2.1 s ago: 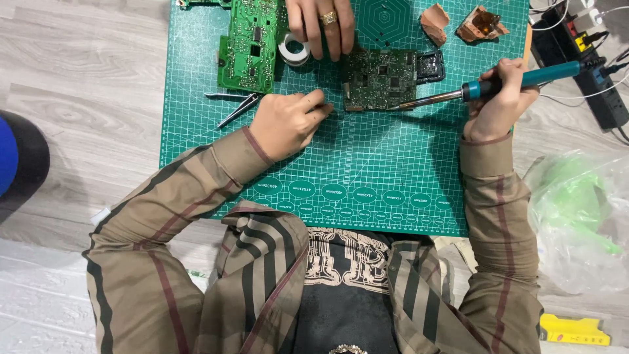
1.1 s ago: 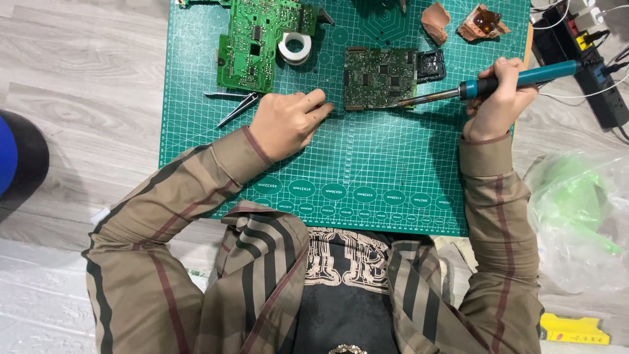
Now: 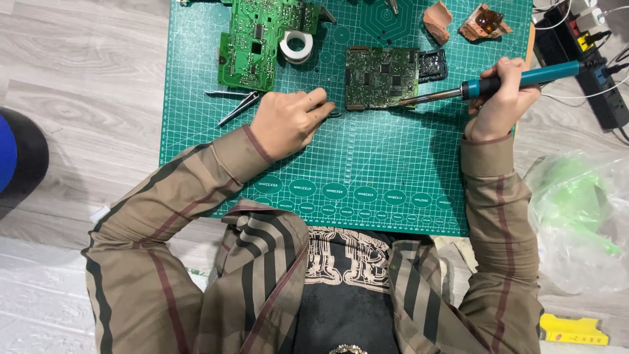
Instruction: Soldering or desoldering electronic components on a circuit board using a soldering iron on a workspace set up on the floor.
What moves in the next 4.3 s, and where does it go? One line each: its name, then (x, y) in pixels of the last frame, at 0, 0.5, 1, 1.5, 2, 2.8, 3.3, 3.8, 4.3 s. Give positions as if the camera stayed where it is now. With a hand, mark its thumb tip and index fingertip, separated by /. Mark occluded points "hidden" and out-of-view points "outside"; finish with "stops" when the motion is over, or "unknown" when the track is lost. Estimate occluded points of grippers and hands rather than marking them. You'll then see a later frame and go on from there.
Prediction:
teal soldering iron: (484, 87) (482, 87) (482, 88) (482, 88) (482, 89) (482, 89) (486, 87) (493, 86) (499, 85)
right hand: (510, 60)/(499, 72) (507, 61)/(497, 73) (509, 62)/(499, 72) (507, 62)/(499, 73) (507, 63)/(499, 74) (507, 64)/(497, 73) (511, 63)/(504, 71) (523, 64)/(510, 75) (528, 62)/(518, 72)

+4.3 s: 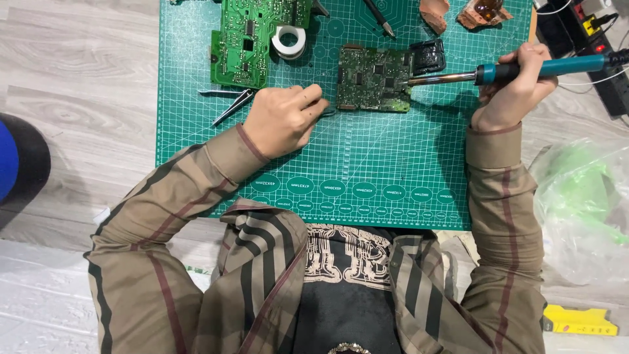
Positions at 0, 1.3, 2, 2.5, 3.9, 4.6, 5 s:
teal soldering iron: (501, 73) (402, 155) (386, 162) (388, 160) (483, 114) (499, 89) (497, 88)
small square green circuit board: (374, 80) (367, 89) stops
thin piece of solder wire: (328, 113) hidden (339, 90) (341, 94) (332, 86) (334, 92) (335, 95)
left hand: (314, 110)/(322, 102) (316, 91)/(339, 72) (329, 89)/(338, 87) (327, 95)/(331, 95) (320, 100)/(331, 91) stops
right hand: (532, 48)/(522, 59) (394, 150)/(393, 148) (379, 164)/(381, 159) (380, 162)/(383, 158) (505, 98)/(498, 98) (540, 67)/(515, 79) (535, 69)/(517, 75)

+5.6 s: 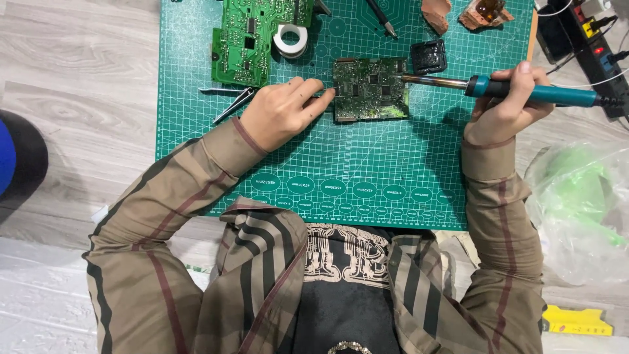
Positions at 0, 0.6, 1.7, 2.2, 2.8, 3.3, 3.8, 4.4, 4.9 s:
teal soldering iron: (494, 88) (488, 90) (486, 92) (481, 92) (469, 90) (456, 90) (457, 91) (449, 83) (456, 59)
thin piece of solder wire: (337, 93) (340, 95) (344, 98) (343, 96) (343, 90) (343, 87) (332, 74) (322, 74) (324, 68)
left hand: (312, 96)/(328, 90) (317, 98)/(333, 89) (318, 96)/(336, 86) (318, 96)/(336, 84) (319, 96)/(336, 81) (326, 84)/(333, 82) (319, 71)/(329, 58) (310, 69)/(320, 62) (311, 66)/(321, 59)
right hand: (531, 67)/(505, 82) (522, 68)/(500, 82) (518, 69)/(497, 84) (512, 71)/(498, 78) (483, 75)/(467, 76) (475, 71)/(454, 75) (470, 72)/(450, 77) (458, 64)/(442, 71) (467, 46)/(459, 41)

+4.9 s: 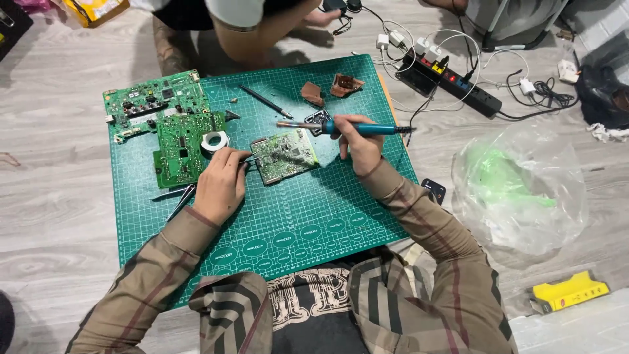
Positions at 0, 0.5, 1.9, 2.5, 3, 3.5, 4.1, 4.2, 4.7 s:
teal soldering iron: (339, 128) (348, 121) (320, 174) (323, 171) (319, 174) (311, 181) (302, 191) stops
thin piece of solder wire: (254, 160) (254, 158) (262, 148) (264, 149) (264, 150) stops
right hand: (341, 119)/(336, 117) (359, 107)/(350, 114) (315, 166)/(314, 168) (320, 162)/(317, 162) (314, 167)/(312, 168) (305, 177)/(304, 175) (294, 193)/(292, 187) stops

